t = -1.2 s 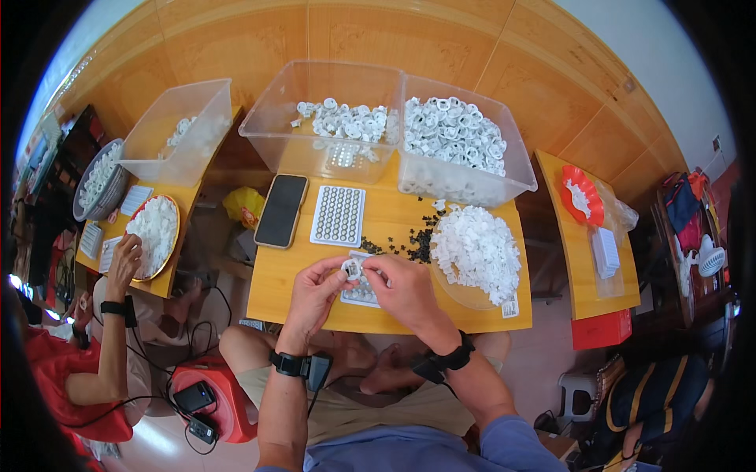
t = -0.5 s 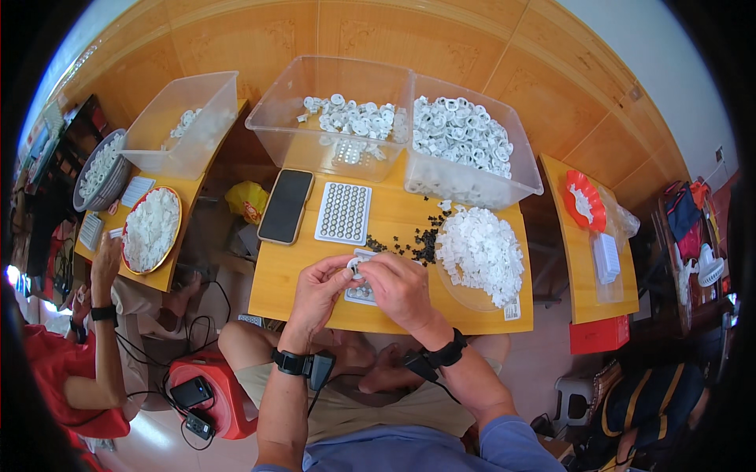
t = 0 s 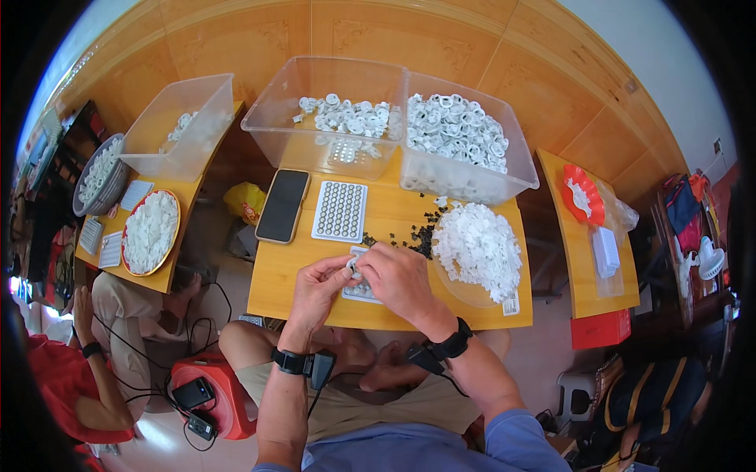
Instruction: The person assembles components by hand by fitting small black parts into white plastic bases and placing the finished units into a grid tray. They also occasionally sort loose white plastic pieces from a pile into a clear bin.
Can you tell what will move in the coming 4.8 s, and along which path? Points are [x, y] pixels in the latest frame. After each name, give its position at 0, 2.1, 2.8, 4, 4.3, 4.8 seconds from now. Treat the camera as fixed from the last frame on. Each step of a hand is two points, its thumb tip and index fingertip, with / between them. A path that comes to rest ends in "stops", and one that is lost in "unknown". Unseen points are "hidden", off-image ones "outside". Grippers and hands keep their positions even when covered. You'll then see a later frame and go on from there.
small white plastic cover: hidden [468, 261] [479, 253] [358, 271] stops
right hand: [364, 265]/[366, 267] [470, 269]/[469, 263] [478, 253]/[476, 252] [365, 269]/[364, 264] stops

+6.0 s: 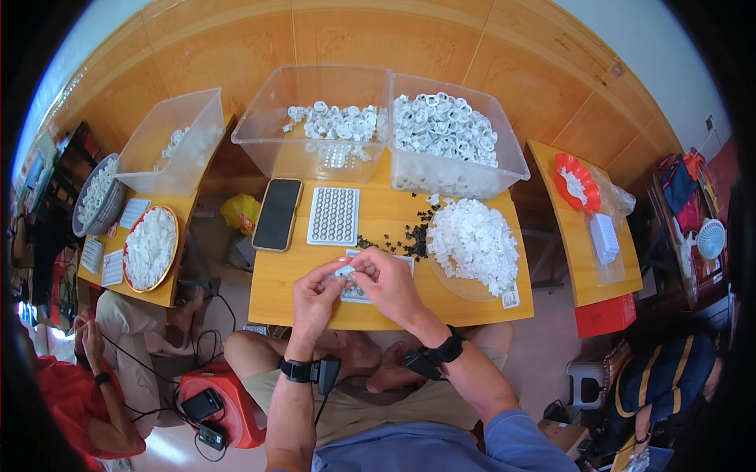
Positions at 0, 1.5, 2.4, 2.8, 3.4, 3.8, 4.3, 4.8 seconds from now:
round white plastic base: [346, 273] [345, 276] [346, 268] [344, 274] [363, 256] [375, 245] [389, 231] [350, 273]
right hand: [356, 272]/[356, 264] [353, 273]/[356, 267] [358, 272]/[361, 266] [355, 273]/[355, 270] [430, 165]/[428, 157] [432, 200]/[433, 203] [401, 230]/[398, 224] [359, 267]/[357, 264]

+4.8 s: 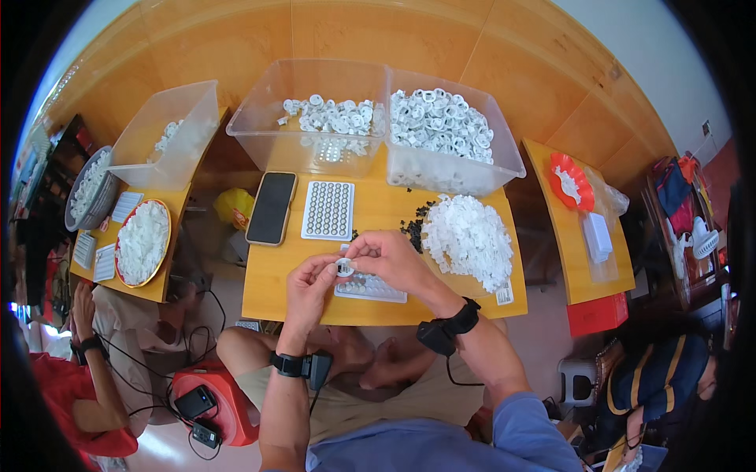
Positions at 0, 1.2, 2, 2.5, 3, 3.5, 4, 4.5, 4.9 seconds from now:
right hand: [354, 262]/[352, 259] [364, 267]/[365, 265] [359, 268]/[356, 265] [373, 264]/[374, 263] [374, 269]/[376, 266] [354, 264]/[353, 262] stops

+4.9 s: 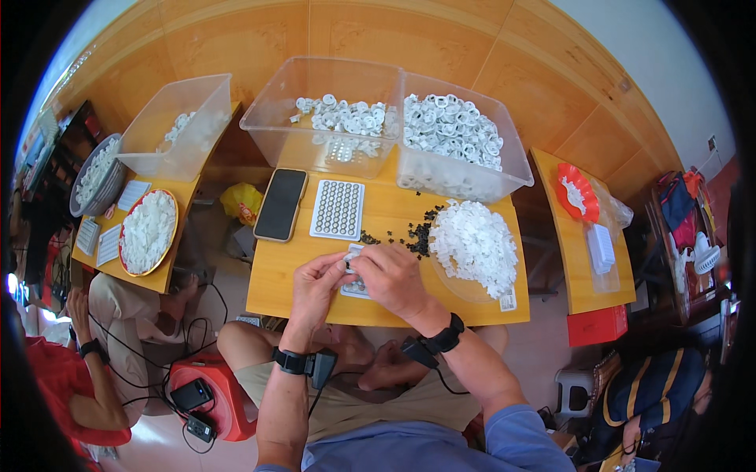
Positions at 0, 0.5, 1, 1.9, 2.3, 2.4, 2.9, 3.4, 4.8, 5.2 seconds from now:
small white plastic cover: hidden hidden hidden hidden hidden hidden hidden hidden [390, 267] [357, 267]
right hand: [362, 268]/[363, 266] [363, 268]/[365, 266] [360, 261]/[363, 256] [362, 264]/[361, 258] [364, 263]/[363, 257] [363, 263]/[363, 256] [440, 257]/[440, 252] [478, 272]/[479, 263] [392, 269]/[391, 264] [365, 266]/[365, 261]

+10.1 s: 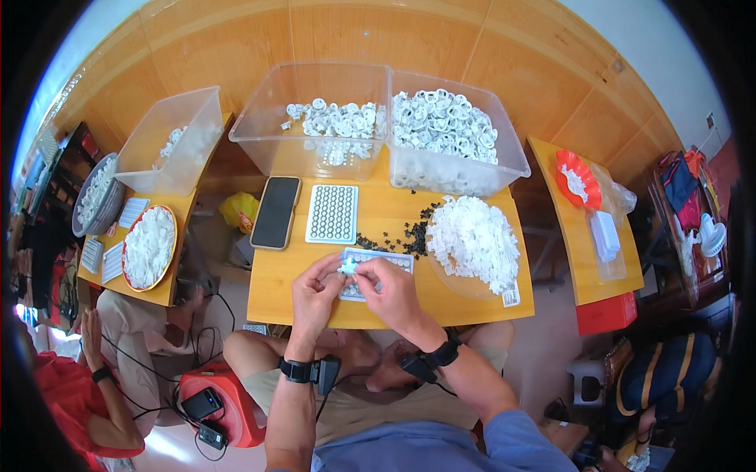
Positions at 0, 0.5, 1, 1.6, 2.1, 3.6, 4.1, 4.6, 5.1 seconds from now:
left hand: [342, 275]/[342, 256] [339, 272]/[340, 258] [340, 271]/[344, 258] [332, 262]/[334, 251] [339, 266]/[344, 260] [334, 274]/[341, 268] [337, 272]/[343, 266] [339, 271]/[345, 265] [344, 271]/[349, 266]
right hand: [358, 274]/[363, 269] [358, 272]/[361, 271] [352, 270]/[354, 267] [401, 146]/[399, 141] [478, 142]/[478, 131] [431, 173]/[429, 163] [429, 176]/[429, 168] [431, 165]/[429, 163] [442, 159]/[440, 153]

